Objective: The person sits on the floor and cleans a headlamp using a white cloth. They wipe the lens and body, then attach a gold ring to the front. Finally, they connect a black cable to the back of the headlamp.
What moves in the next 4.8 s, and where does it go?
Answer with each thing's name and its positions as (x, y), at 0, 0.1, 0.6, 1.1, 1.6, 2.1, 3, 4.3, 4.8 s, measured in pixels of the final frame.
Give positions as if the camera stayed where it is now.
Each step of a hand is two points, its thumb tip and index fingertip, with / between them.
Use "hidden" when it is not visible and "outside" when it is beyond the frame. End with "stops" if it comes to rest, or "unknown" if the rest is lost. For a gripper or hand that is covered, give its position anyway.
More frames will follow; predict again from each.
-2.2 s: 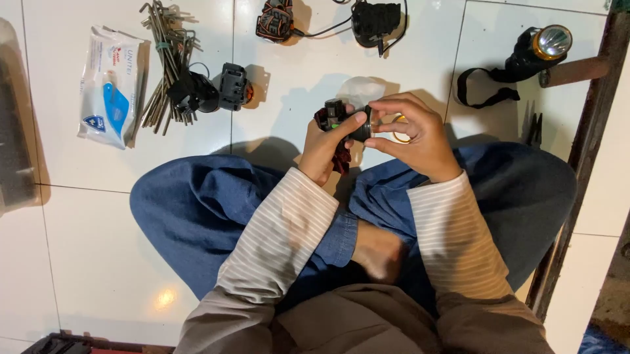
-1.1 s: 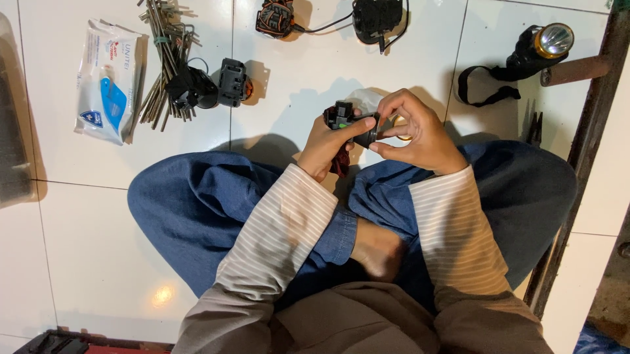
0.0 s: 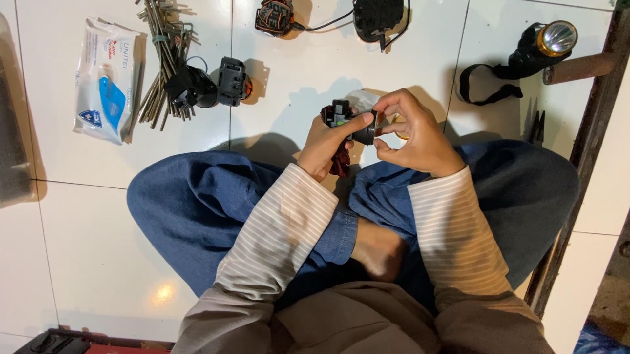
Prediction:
black headlamp with green mark: (348, 120) (349, 120) (347, 119) (349, 117) (356, 138) (354, 141) (348, 141) (350, 175) (351, 172)
white cleaning cloth: (364, 99) (365, 99) (364, 98) (364, 99) (386, 104) (385, 100) (374, 94) (348, 107) (347, 105)
left hand: (375, 115)/(363, 114) (374, 116)/(363, 116) (369, 113)/(358, 113) (378, 119)/(364, 116) (350, 138)/(368, 121) (359, 159)/(363, 126) (362, 163)/(354, 127) (382, 196)/(346, 159) (379, 190)/(343, 154)
right hand: (376, 144)/(377, 107) (383, 135)/(378, 107) (376, 140)/(374, 105) (380, 137)/(377, 103) (351, 163)/(377, 113) (364, 167)/(389, 134) (384, 179)/(413, 144) (389, 191)/(385, 146) (388, 178)/(381, 139)

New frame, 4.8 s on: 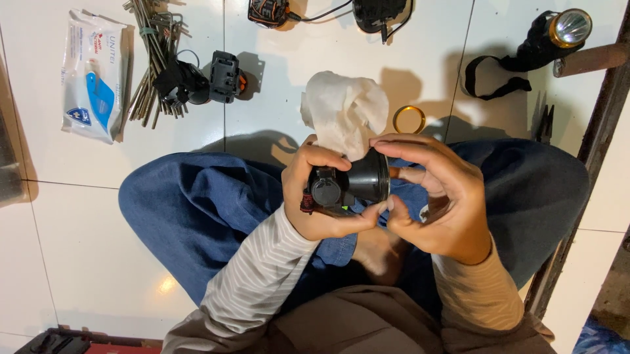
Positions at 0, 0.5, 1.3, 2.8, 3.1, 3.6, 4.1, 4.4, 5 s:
black headlamp with green mark: (348, 184) (338, 182) (336, 181) (334, 175) (320, 162) (321, 163) (335, 181) (331, 190) (332, 187)
white cleaning cloth: (345, 111) (345, 111) (345, 112) (355, 111) (341, 105) (344, 106) (363, 121) (356, 123) (357, 125)
left hand: (379, 202)/(341, 165) (375, 204)/(333, 163) (371, 203)/(332, 162) (350, 206)/(328, 160) (325, 188)/(313, 146) (327, 188)/(315, 147) (352, 211)/(332, 163) (360, 221)/(331, 170) (360, 215)/(333, 168)
right hand: (389, 190)/(381, 150) (393, 184)/(396, 152) (402, 184)/(393, 186) (441, 195)/(420, 162) (483, 204)/(469, 187) (480, 205)/(463, 189) (361, 222)/(396, 166) (369, 218)/(386, 185) (364, 215)/(384, 180)

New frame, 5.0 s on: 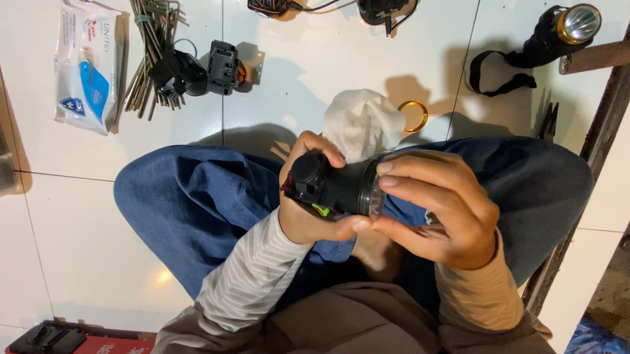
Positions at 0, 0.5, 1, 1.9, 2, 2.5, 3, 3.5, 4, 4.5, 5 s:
black headlamp with green mark: (336, 187) (353, 186) (353, 183) (355, 188) (356, 188) (355, 190) (355, 189) (352, 191) (352, 189) (340, 181) (323, 163)
white cleaning cloth: (362, 123) (369, 134) (375, 132) (387, 121) (389, 121) (391, 124) (389, 122) (387, 123) (385, 122) (374, 140) (403, 127)
left hand: (364, 216)/(336, 167) (343, 198)/(360, 163) (343, 193)/(369, 162) (336, 198)/(371, 160) (339, 196)/(375, 155) (332, 197)/(373, 163) (336, 195)/(377, 165) (331, 189)/(373, 156) (298, 171)/(329, 147) (313, 158)/(351, 126) (315, 149)/(358, 110)
right hand: (368, 215)/(390, 180) (349, 227)/(367, 157) (349, 220)/(364, 157) (344, 233)/(367, 164) (343, 233)/(368, 165) (333, 233)/(370, 170) (335, 230)/(370, 170) (334, 235)/(369, 176) (332, 237)/(369, 174) (379, 262)/(393, 129) (460, 102)/(444, 87)

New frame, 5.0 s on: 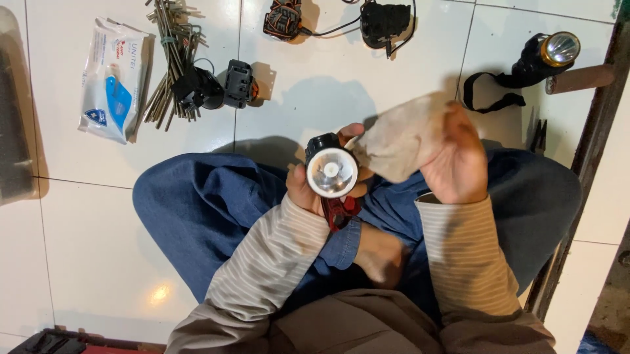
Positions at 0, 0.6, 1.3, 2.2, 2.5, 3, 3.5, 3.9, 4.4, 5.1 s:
black headlamp with green mark: (331, 169) (354, 164) (344, 153) (339, 153) (341, 155) (337, 152) (337, 154) (341, 152) (343, 157) (346, 156)
white cleaning cloth: (404, 138) (431, 142) (380, 159) (375, 162) (382, 162) (370, 164) (371, 165) (398, 153) (401, 213) (399, 221)
left hand: (323, 155)/(363, 122) (350, 171)/(374, 131) (372, 168)/(351, 138) (365, 162)/(356, 131) (360, 163)/(351, 134) (358, 162)/(349, 137) (363, 163)/(354, 134) (334, 149)/(350, 134) (329, 157)/(355, 131) (337, 158)/(356, 128)
right hand: (454, 115)/(440, 102) (432, 123)/(414, 100) (356, 177)/(357, 121) (360, 170)/(361, 130) (362, 170)/(367, 132) (366, 162)/(362, 131) (368, 152)/(362, 131) (382, 156)/(379, 143) (399, 194)/(406, 179) (385, 188)/(375, 167)

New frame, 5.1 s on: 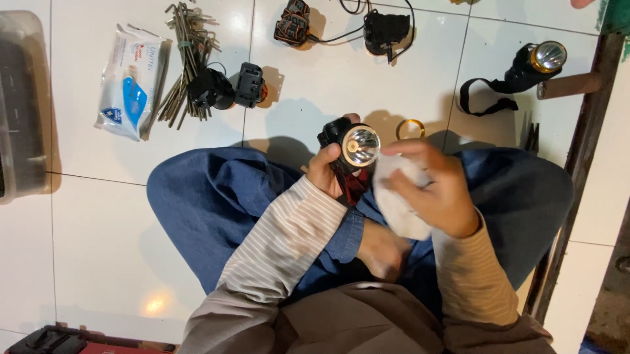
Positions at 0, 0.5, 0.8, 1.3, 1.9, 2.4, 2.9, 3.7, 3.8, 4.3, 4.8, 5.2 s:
black headlamp with green mark: (349, 145) (358, 141) (378, 143) (386, 155) (385, 159) (384, 160) (381, 156) (378, 150) stops
white cleaning cloth: (401, 199) (395, 132) (398, 112) (391, 127) (391, 125) (396, 127) (396, 123) (392, 118) stops
left hand: (341, 145)/(359, 119) (352, 134)/(365, 113) (357, 139)/(357, 100) (386, 177)/(385, 126) (385, 177)/(387, 136) (380, 166)/(381, 135) (379, 168)/(372, 132) (375, 167)/(363, 122) (374, 167)/(362, 123) (375, 166)/(363, 126) (376, 167)/(361, 128) (376, 166)/(366, 123)
right hand: (387, 169)/(378, 147) (355, 183)/(374, 114) (370, 153)/(387, 124) (375, 171)/(381, 133) (378, 171)/(388, 140) (386, 165)/(389, 139) (393, 161)/(389, 135) (389, 144)/(382, 129) (390, 145)/(382, 129) (390, 145)/(381, 130) (386, 148)/(381, 130) (388, 152)/(386, 128)

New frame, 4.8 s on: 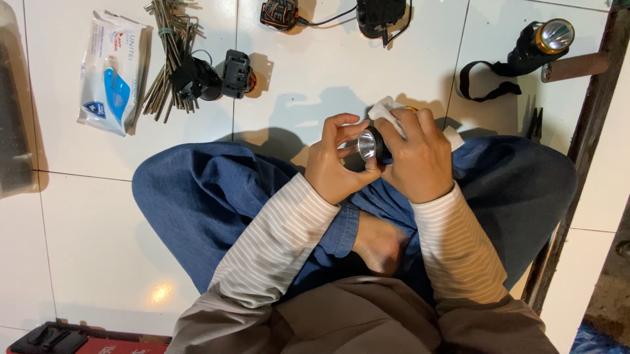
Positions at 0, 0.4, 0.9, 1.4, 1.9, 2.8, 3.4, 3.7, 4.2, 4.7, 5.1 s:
black headlamp with green mark: (375, 146) (378, 144) (378, 144) (367, 125) (363, 128) (388, 133) (358, 111) (357, 115) (330, 124) (306, 106) (309, 106)
white cleaning cloth: (386, 111) (388, 109) (386, 112) (403, 121) (397, 113) (407, 113) (391, 134) (448, 112) (522, 101) stops
left hand: (373, 162)/(356, 121) (373, 161)/(361, 116) (378, 160)/(362, 108) (377, 151)/(352, 94) (382, 149)/(352, 99) (381, 151)/(381, 107) (378, 129)/(341, 85) (347, 118)/(347, 98) (330, 123)/(318, 112) (319, 123)/(301, 89) (318, 125)/(309, 90)
right hand: (383, 141)/(377, 123) (385, 146)/(382, 121) (375, 150)/(381, 122) (461, 107)/(404, 79) (426, 126)/(422, 129) (420, 96)/(397, 98) (405, 111)/(397, 110) (465, 91)/(452, 95) (548, 100)/(539, 121) (562, 94)/(546, 87) (551, 89)/(538, 99)

